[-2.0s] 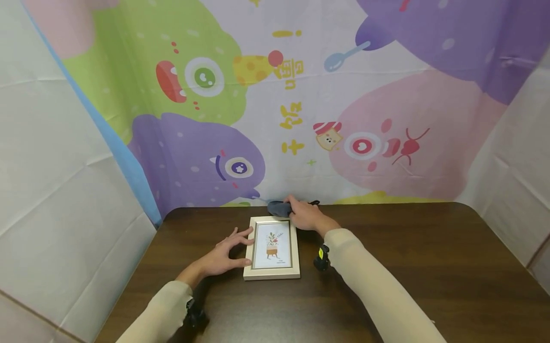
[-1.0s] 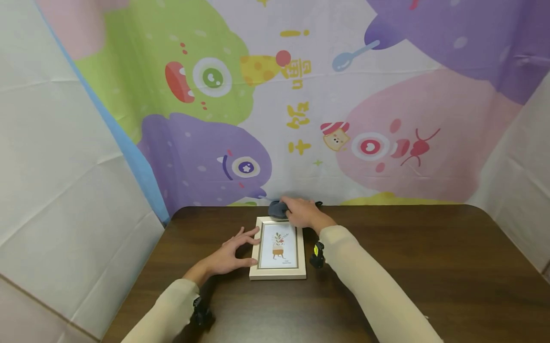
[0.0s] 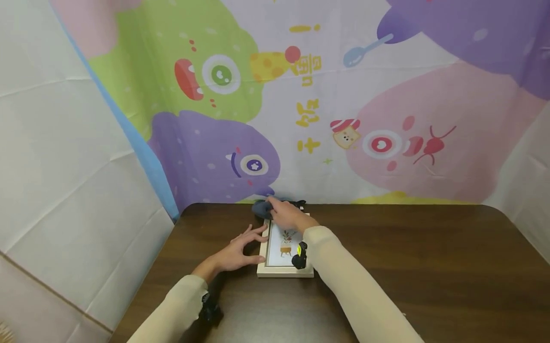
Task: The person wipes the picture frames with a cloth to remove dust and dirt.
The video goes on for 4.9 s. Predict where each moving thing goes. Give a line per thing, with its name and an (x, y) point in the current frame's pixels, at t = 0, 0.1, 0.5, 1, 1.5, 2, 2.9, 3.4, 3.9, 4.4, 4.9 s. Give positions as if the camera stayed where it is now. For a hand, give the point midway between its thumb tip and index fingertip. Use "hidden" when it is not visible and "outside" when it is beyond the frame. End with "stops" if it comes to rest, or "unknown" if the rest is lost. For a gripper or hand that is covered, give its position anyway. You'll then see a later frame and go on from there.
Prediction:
dark gray cloth: (264, 209) (264, 209) (266, 208) (271, 208) (283, 206) (291, 206) (279, 207) (272, 208) stops
right hand: (265, 204) (265, 204) (267, 203) (275, 203) (286, 201) (294, 200) (280, 203) (273, 205) (269, 207) (266, 209) (270, 206)

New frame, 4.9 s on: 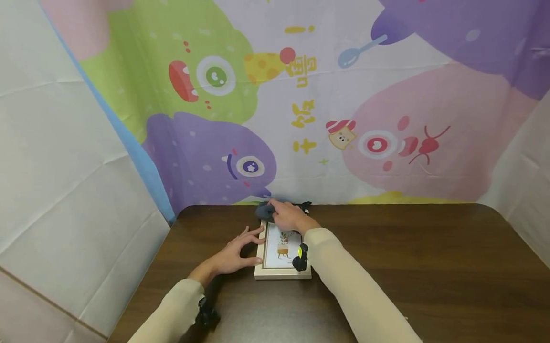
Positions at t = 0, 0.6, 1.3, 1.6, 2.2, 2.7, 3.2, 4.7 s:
dark gray cloth: (266, 211) (284, 209) (286, 201) (289, 201) (290, 213) (289, 213) (281, 214) (269, 215)
right hand: (267, 207) (285, 206) (288, 195) (291, 194) (292, 211) (293, 212) (281, 213) (271, 211)

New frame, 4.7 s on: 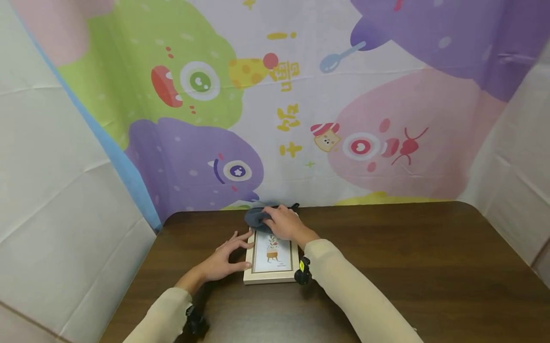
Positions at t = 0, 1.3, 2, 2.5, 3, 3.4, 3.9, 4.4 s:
dark gray cloth: (258, 218) (271, 217) (254, 219) (253, 219) (257, 219) (271, 218) (274, 218) (277, 214)
right hand: (260, 214) (273, 213) (255, 217) (254, 217) (260, 216) (273, 215) (276, 214) (280, 208)

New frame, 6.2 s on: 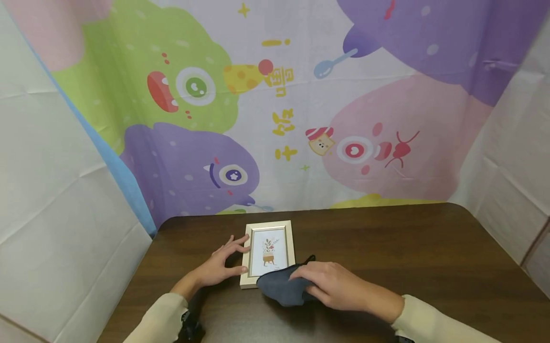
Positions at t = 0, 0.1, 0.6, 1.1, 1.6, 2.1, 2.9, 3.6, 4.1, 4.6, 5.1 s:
dark gray cloth: (286, 285) (287, 292) (292, 314) (294, 317) (295, 317) (304, 319) stops
left hand: (249, 256) (249, 256) (248, 255) (249, 255) (250, 253) (250, 250) (257, 277) (280, 320) (296, 335) (298, 339) (300, 339)
right hand: (294, 278) (294, 286) (297, 327) (296, 341) (298, 342) (300, 326) (305, 282) (301, 255) (292, 256) (288, 251) (288, 250)

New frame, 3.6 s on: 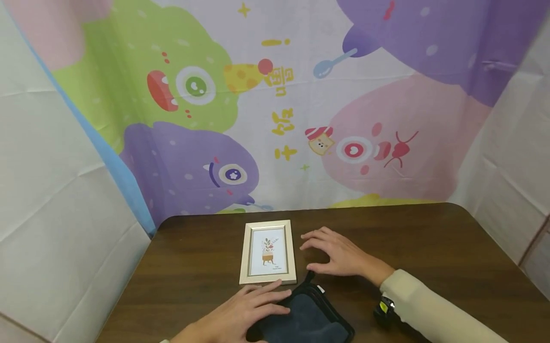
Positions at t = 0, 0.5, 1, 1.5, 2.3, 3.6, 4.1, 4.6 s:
dark gray cloth: (303, 318) (303, 318) (303, 318) (303, 318) (305, 317) (309, 317) (304, 317) (281, 323)
left hand: (280, 320) (295, 334) (297, 338) (299, 338) (299, 336) (295, 327) (282, 319) (267, 317)
right hand: (300, 254) (292, 255) (287, 250) stops

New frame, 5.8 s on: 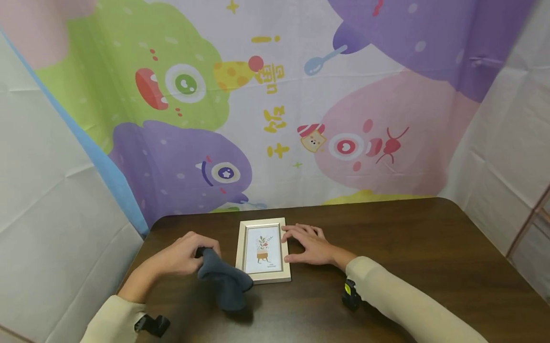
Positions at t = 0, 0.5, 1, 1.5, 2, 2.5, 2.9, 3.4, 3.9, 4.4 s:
dark gray cloth: (226, 280) (219, 247) (221, 223) (222, 210) (234, 217) (245, 230) (247, 232) (246, 234) (245, 246) (243, 259)
left hand: (216, 258) (206, 232) (208, 210) (209, 200) (220, 208) (235, 227) (240, 233) (239, 236) (238, 248) (237, 261)

